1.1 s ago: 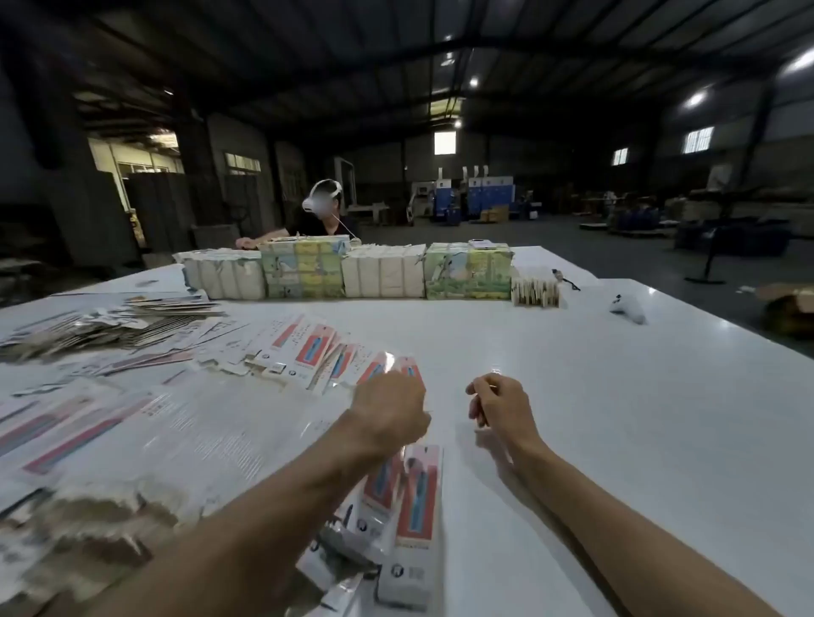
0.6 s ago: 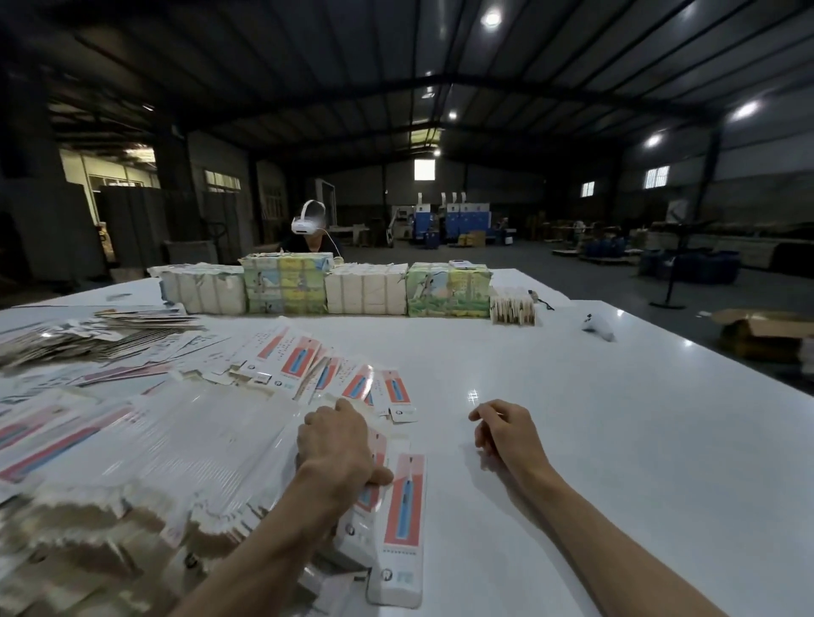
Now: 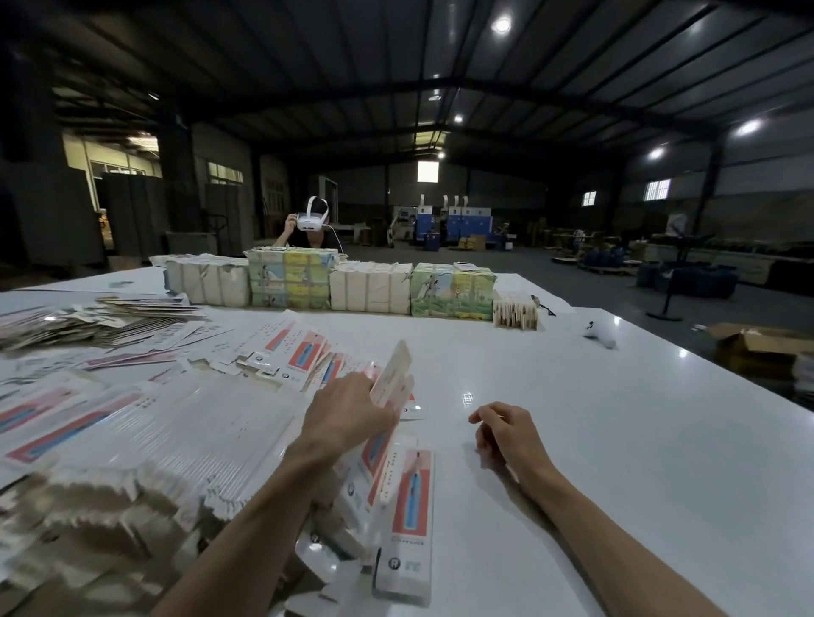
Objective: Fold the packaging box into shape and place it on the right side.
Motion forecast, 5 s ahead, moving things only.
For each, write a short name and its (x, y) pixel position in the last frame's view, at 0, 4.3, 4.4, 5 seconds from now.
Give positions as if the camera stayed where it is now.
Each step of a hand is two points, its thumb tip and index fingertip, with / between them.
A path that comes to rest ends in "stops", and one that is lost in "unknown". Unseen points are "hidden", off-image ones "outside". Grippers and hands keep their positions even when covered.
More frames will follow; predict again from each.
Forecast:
white and red toothbrush box: (378, 443) (473, 459) (473, 459) (470, 450)
right hand: (485, 416)/(474, 429) (506, 382)/(497, 382) (506, 384)/(497, 385) (495, 383)/(487, 377)

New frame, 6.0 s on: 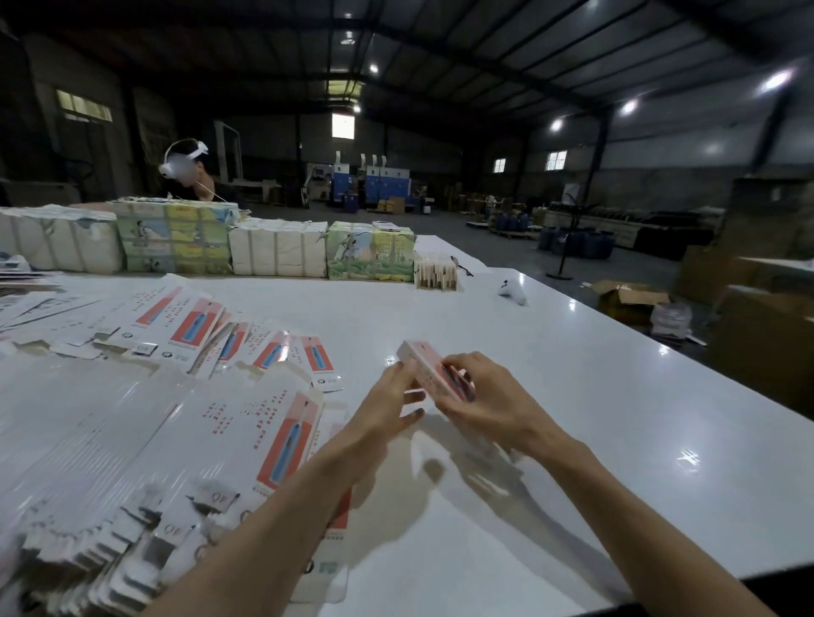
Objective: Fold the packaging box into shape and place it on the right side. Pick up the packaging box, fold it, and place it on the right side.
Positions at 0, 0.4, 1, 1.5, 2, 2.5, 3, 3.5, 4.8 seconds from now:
white and red toothbrush box: (448, 385) (632, 422) (690, 442) stops
white and red toothbrush box: (282, 449) (282, 449) (282, 449) (282, 449) (271, 464) (340, 424) (413, 412) stops
left hand: (413, 364)/(420, 370) (423, 406)/(442, 404) (424, 404)/(441, 397) (379, 367)/(371, 366) (301, 425)/(266, 382) (363, 374)/(353, 370) (410, 378)/(419, 386) (390, 362)/(419, 388) (439, 378)/(400, 328)
right hand: (434, 393)/(441, 361) (629, 435)/(628, 404) (548, 380)/(546, 367) (413, 392)/(397, 397) (403, 395)/(386, 400) (403, 392)/(387, 395) (448, 348)/(442, 338) (422, 349)/(419, 352) (422, 344)/(421, 328)

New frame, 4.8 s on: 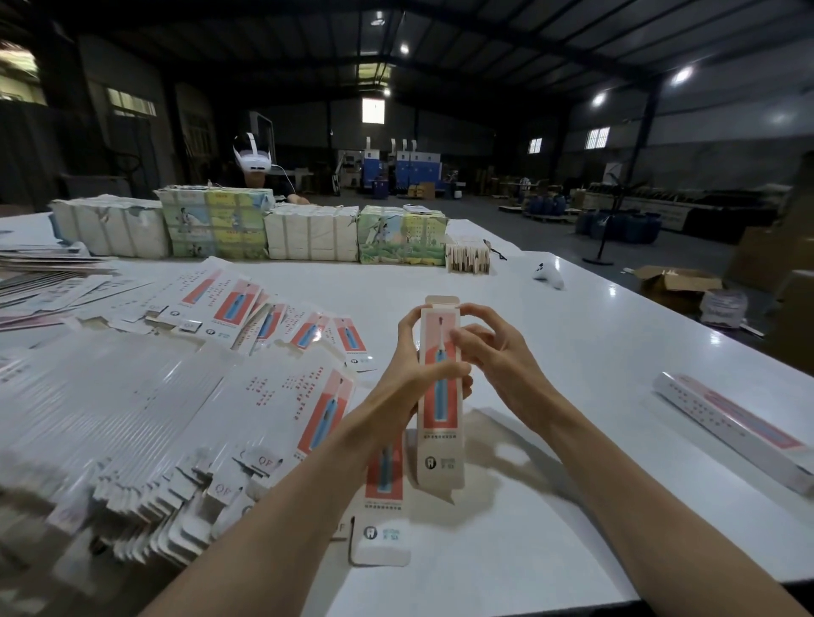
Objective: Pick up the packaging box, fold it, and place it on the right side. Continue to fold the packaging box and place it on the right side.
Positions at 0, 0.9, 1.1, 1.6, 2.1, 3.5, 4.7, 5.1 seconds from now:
white and red toothbrush box: (440, 397) (433, 413) (436, 413) (434, 412) (428, 409) (627, 407) (727, 435) (727, 435)
white and red toothbrush box: (383, 483) (383, 483) (383, 483) (383, 483) (383, 483) (383, 483) (383, 483) (404, 486)
left hand: (471, 358)/(431, 307) (474, 386)/(444, 326) (475, 387)/(447, 327) (476, 388)/(446, 314) (467, 377)/(435, 319) (457, 383)/(474, 380) (411, 396)/(375, 396) (408, 443)/(360, 409)
right hand: (454, 324)/(452, 308) (473, 328)/(459, 329) (468, 321)/(463, 325) (473, 325)/(456, 323) (452, 330)/(446, 323) (623, 407)/(630, 384) (465, 387)/(463, 389) (463, 390)/(458, 395)

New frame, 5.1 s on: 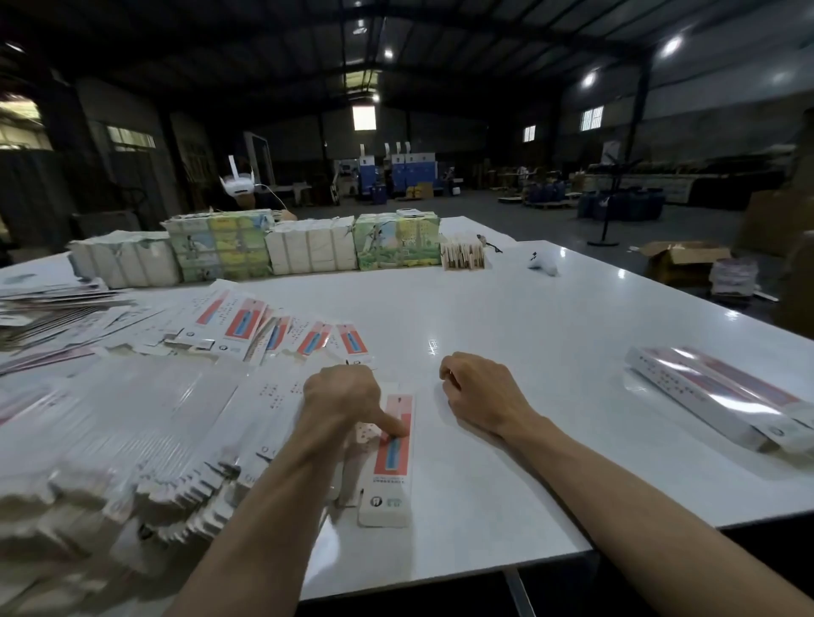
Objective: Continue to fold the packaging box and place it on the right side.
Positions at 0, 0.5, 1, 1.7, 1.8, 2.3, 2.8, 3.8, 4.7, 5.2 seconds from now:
white and red toothbrush box: (389, 454) (401, 373) (435, 403) (427, 403) (422, 404) (431, 393) (423, 403) (429, 418) stops
left hand: (408, 429)/(363, 403) (417, 350)/(416, 353) (415, 347)/(439, 369) (432, 338)/(460, 376) (434, 338)/(458, 377) (414, 337)/(421, 338) (469, 378)/(427, 326) (476, 399)/(449, 340) (479, 406)/(459, 335) (475, 398)/(456, 336)
right hand: (457, 378)/(454, 383) (458, 357)/(449, 361) (453, 338)/(443, 332) (450, 344)/(441, 341) (450, 341)/(439, 334) (447, 331)/(456, 313) (448, 337)/(442, 326) (467, 334)/(461, 338) (473, 345)/(463, 348) (474, 341)/(464, 345)

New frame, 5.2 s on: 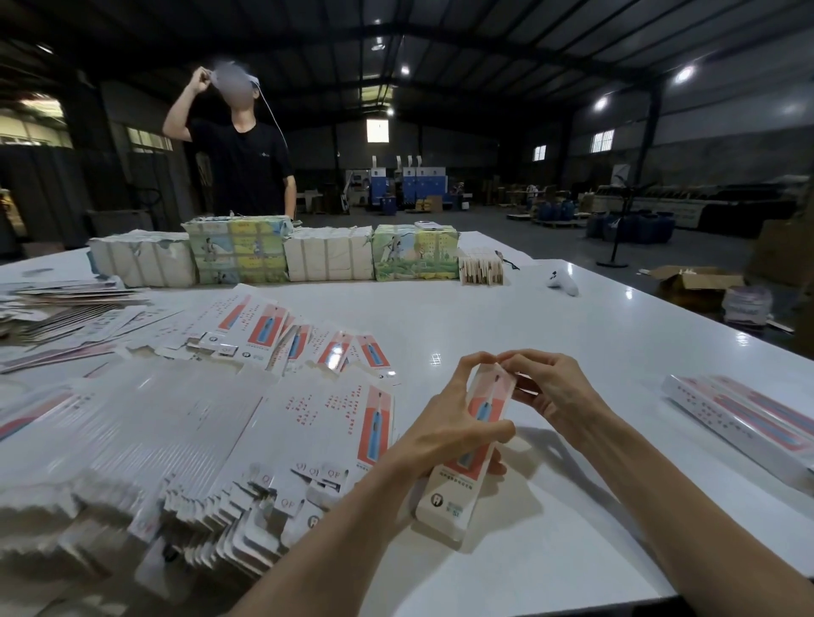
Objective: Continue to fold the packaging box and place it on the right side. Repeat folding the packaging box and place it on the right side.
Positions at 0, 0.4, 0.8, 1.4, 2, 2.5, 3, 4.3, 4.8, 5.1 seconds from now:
white and red toothbrush box: (468, 448) (467, 448) (467, 435) (460, 432) (469, 410) (552, 390) (712, 422) (742, 439) stops
white and red toothbrush box: (370, 431) (370, 431) (370, 431) (370, 431) (370, 431) (370, 431) (370, 431) (360, 447) (435, 388) (479, 406)
left hand: (511, 423)/(493, 356) (510, 425)/(491, 357) (508, 409)/(477, 346) (496, 403)/(458, 346) (450, 352)/(459, 365) (475, 381)/(497, 401) (491, 399)/(508, 414) (380, 416)/(348, 371) (455, 382)/(435, 375) (497, 390)/(492, 389)
right hand: (507, 362)/(497, 365) (505, 367)/(494, 367) (493, 359)/(485, 355) (482, 360)/(473, 353) (460, 376)/(452, 375) (537, 407)/(544, 367) (715, 432)/(718, 404) (501, 385)/(488, 388) (500, 383)/(486, 386) (517, 367)/(504, 368)

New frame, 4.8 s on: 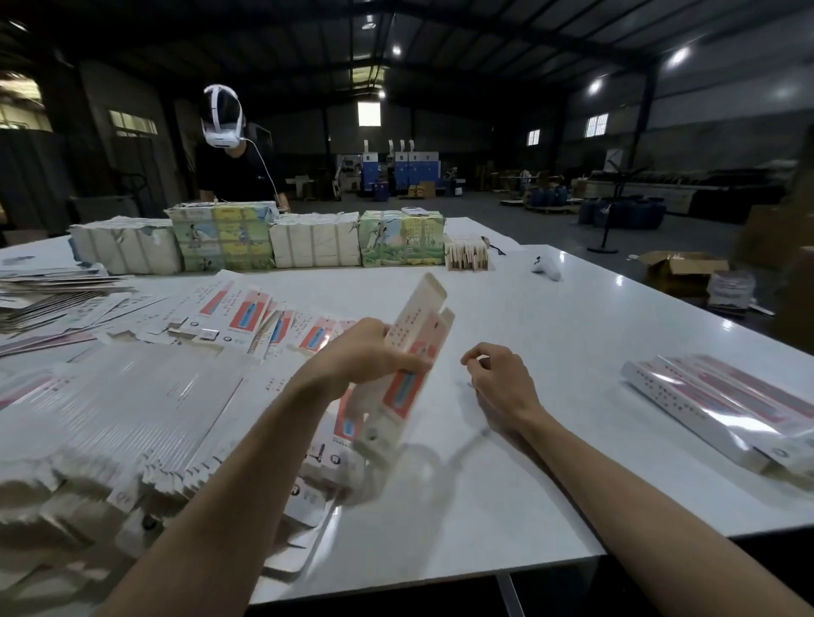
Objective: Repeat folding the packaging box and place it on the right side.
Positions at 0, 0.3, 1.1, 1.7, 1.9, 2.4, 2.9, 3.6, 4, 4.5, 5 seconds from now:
white and red toothbrush box: (404, 366) (449, 384) (449, 399) (444, 384) (446, 390) (446, 396) (444, 413) (445, 419) (448, 421) (442, 417) (441, 413)
left hand: (427, 362)/(409, 356) (469, 370)/(466, 369) (442, 341)/(473, 374) (432, 338)/(460, 360) (426, 338)/(420, 318) (476, 358)/(441, 321) (484, 388)/(452, 335) (486, 396)/(455, 334) (488, 405)/(458, 331) (485, 397)/(453, 328) (476, 382)/(441, 330)
right hand: (475, 364)/(462, 367) (491, 348)/(478, 350) (466, 331)/(463, 339) (460, 330)/(471, 317) (461, 332)/(470, 315) (460, 337)/(457, 317) (482, 328)/(478, 320) (478, 340)/(468, 337) (481, 344)/(470, 341) (478, 344)/(462, 337) (458, 343)/(454, 332)

